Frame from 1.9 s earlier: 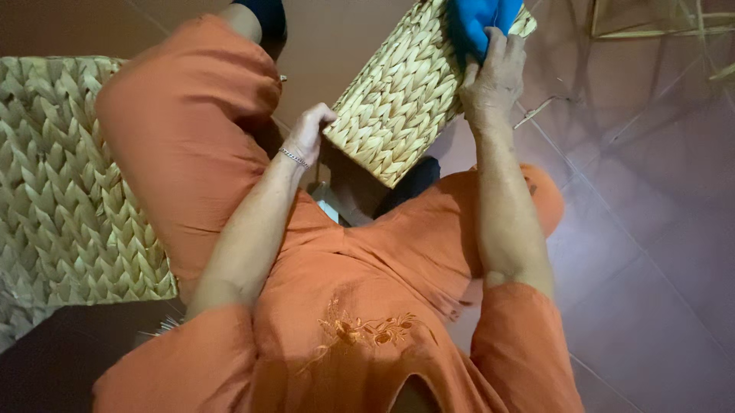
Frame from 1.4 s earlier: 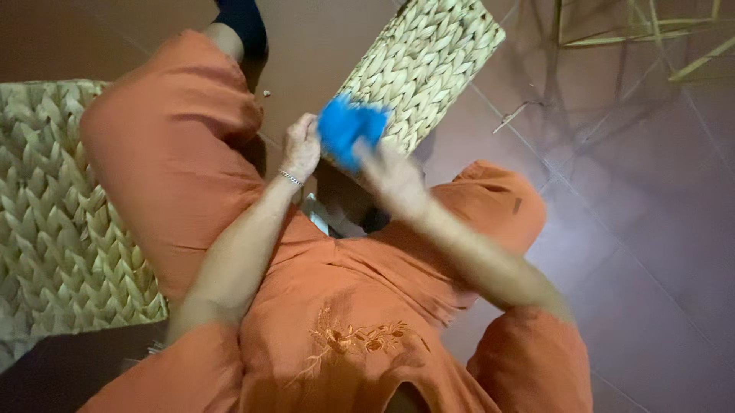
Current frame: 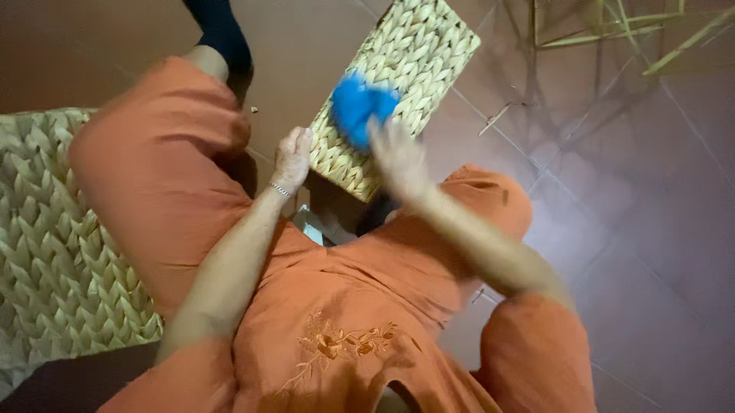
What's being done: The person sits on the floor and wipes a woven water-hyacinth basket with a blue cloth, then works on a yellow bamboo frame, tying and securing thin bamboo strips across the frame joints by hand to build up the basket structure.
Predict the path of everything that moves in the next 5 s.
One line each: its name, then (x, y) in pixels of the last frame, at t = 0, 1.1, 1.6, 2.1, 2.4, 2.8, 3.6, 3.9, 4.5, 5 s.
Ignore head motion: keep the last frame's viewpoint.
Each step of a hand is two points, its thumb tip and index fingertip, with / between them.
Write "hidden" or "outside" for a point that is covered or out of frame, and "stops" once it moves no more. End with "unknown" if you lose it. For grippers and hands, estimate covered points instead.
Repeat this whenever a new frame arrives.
small woven water-hyacinth basket: (396, 92) (388, 113) (395, 93) (386, 106) (394, 93) (378, 107) (396, 96) (421, 107) (400, 104) (388, 119)
blue cloth: (363, 109) (413, 45) (334, 180) (423, 67) (350, 162) (439, 57) (497, 53) (540, 61) (431, 91) (452, 3)
left hand: (308, 131)/(308, 139) (312, 133)/(313, 145) (311, 132)/(314, 138) (309, 134)/(311, 140) (308, 132)/(309, 142) (307, 133)/(310, 143) (395, 27)/(384, 37) (381, 73)/(376, 83) (339, 149)/(348, 144) (329, 147)/(337, 147)
right hand: (392, 153)/(377, 119) (437, 81)/(428, 52) (364, 200)/(347, 178) (431, 116)/(432, 77) (383, 184)/(365, 167) (438, 82)/(449, 63) (485, 67)/(500, 51) (535, 64)/(538, 54) (436, 151)/(438, 115) (448, 51)/(454, 9)

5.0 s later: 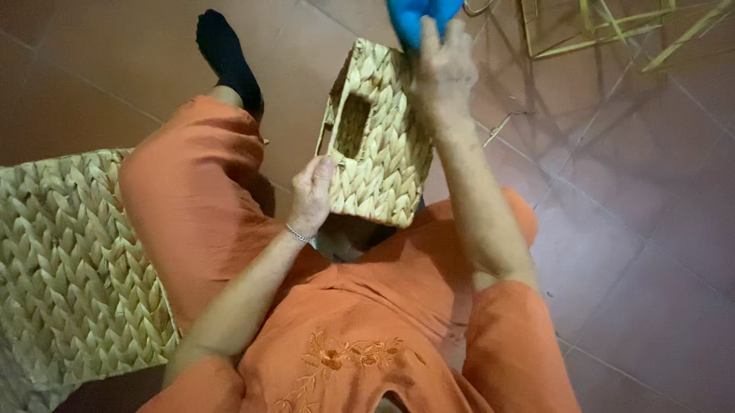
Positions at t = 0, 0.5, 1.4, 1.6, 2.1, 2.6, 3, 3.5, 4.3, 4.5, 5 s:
small woven water-hyacinth basket: (379, 132) (376, 134) (364, 123) (363, 112) (361, 133) (382, 122) (366, 145) (374, 145) (375, 136) (373, 139) (366, 133)
blue cloth: (423, 17) (372, 91) outside (356, 83) outside (358, 162) (382, 89) (410, 45) (423, 33) (388, 115) (422, 76)
left hand: (324, 163)/(333, 163) (321, 161)/(326, 167) (335, 129)/(350, 153) (332, 126)/(343, 127) (340, 141)/(347, 136) (319, 165)/(325, 160) (308, 167)/(317, 171) (321, 171)/(329, 175) (321, 167)/(329, 172) (315, 161)/(325, 170) (310, 154)/(321, 167)
right hand: (427, 61)/(424, 22) (396, 135)/(384, 102) (394, 33)/(410, 3) (367, 129)/(354, 96) (401, 40)/(415, 12) (385, 205)/(375, 176) (392, 145)/(391, 104) (421, 101)/(421, 62) (430, 84)/(426, 40) (403, 171)/(396, 134) (419, 108)/(431, 83)

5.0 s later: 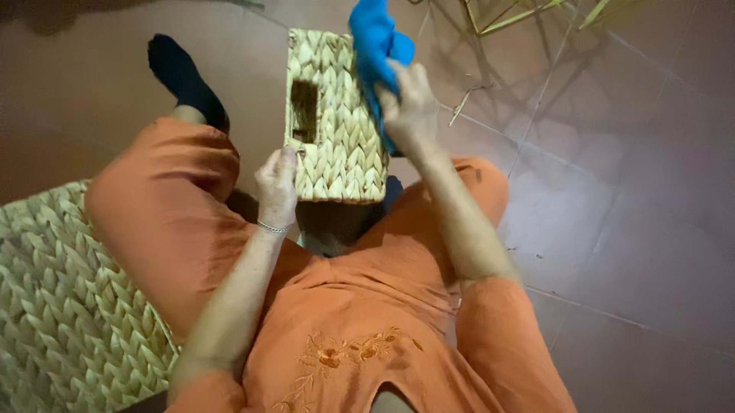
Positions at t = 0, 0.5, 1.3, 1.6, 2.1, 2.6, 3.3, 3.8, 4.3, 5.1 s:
small woven water-hyacinth basket: (336, 120) (326, 110) (320, 121) (314, 119) (323, 89) outside outside (52, 333) outside (79, 228)
blue cloth: (378, 55) (394, 64) (293, 94) (381, 69) (425, 91) outside outside outside outside (36, 277)
left hand: (288, 149)/(300, 161) (278, 147)/(287, 143) (234, 148)/(253, 148) (236, 147)/(255, 149) (241, 106)/(236, 105) outside (111, 390)/(89, 385) (154, 351)/(139, 343) (168, 344)/(157, 333) (310, 98)/(306, 75)
right hand: (381, 86)/(387, 60) (390, 79)/(397, 63) (314, 144)/(304, 111) (375, 98)/(380, 79) (423, 73)/(432, 72) outside outside unknown

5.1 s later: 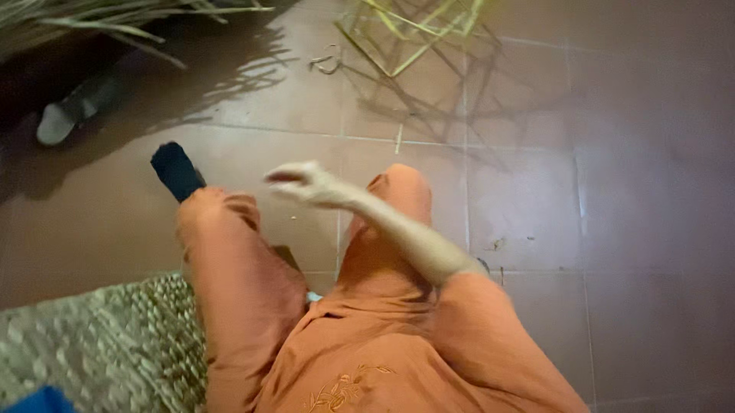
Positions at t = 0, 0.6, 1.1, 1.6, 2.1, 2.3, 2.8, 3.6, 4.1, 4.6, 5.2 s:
yellow box-shaped frame: (431, 14) (431, 14) (431, 14) outside outside outside (351, 69) (429, 88) (417, 99) (397, 106) (347, 112)
bundle of thin pale strips: hidden hidden hidden hidden outside outside (370, 95) (163, 95) (177, 159) (242, 93) (242, 93)
left hand: (201, 198)/(194, 184) (356, 148)/(364, 144) (366, 130)/(372, 128) (358, 103)/(365, 103) (336, 78)/(339, 65) (304, 68)/(300, 44) (322, 125)/(315, 109) (165, 155)/(169, 158) (187, 191)/(191, 185) (153, 159)/(182, 137) (263, 156)/(261, 149)
right hand: (275, 188)/(265, 179) (429, 156)/(423, 153) outside outside outside (487, 40)/(482, 45) (495, 188)/(492, 193) (527, 202)/(515, 208) (539, 185)/(527, 186) (525, 174)/(516, 179) (486, 180)/(478, 189)

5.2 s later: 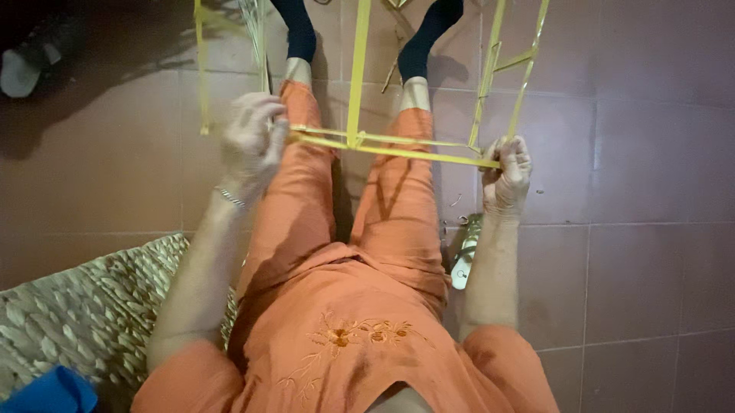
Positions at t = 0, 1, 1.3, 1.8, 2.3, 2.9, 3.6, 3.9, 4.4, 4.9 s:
yellow box-shaped frame: (362, 63) (369, 80) (374, 85) (375, 87) (372, 94) (360, 93) (361, 102) (352, 105) (342, 94) (333, 73)
left hand: (279, 124)/(277, 116) (335, 187)/(325, 190) (335, 191)/(325, 195) (335, 193)/(326, 195) (371, 164)/(366, 146) (359, 152)/(361, 149) (364, 142)/(359, 149) (359, 154)/(351, 158) (337, 166)/(340, 160) (334, 143)/(331, 139)
right hand: (514, 143)/(504, 152) (370, 118)/(376, 127) (376, 62)/(385, 76) outside/(386, 26) (381, 6)/(376, 30) (363, 111)/(356, 116) (367, 182)/(369, 169) (365, 189)/(367, 189) (329, 186)/(344, 177) (335, 188)/(338, 177)

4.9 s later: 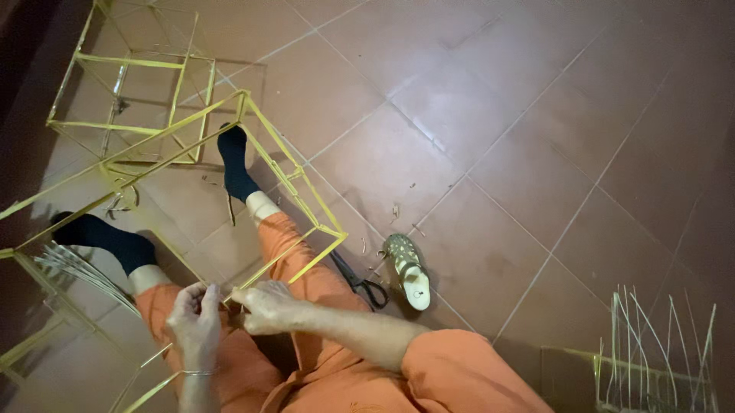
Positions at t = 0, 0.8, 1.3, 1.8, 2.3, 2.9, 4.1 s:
yellow box-shaped frame: (161, 241) (188, 233) (195, 231) (198, 237) (187, 247) (186, 249) (166, 243)
left hand: (212, 287)/(210, 285) (193, 231)/(198, 230) (191, 218)/(179, 213) (154, 181)/(164, 179) (133, 174)/(144, 187) (118, 186)/(121, 195) (220, 329)/(218, 327)
right hand: (242, 320)/(239, 308) (267, 300)/(268, 290) (255, 303)/(263, 297) (259, 311)/(262, 305) (257, 320)/(265, 310) (252, 329)/(252, 316) (236, 327)/(242, 315)

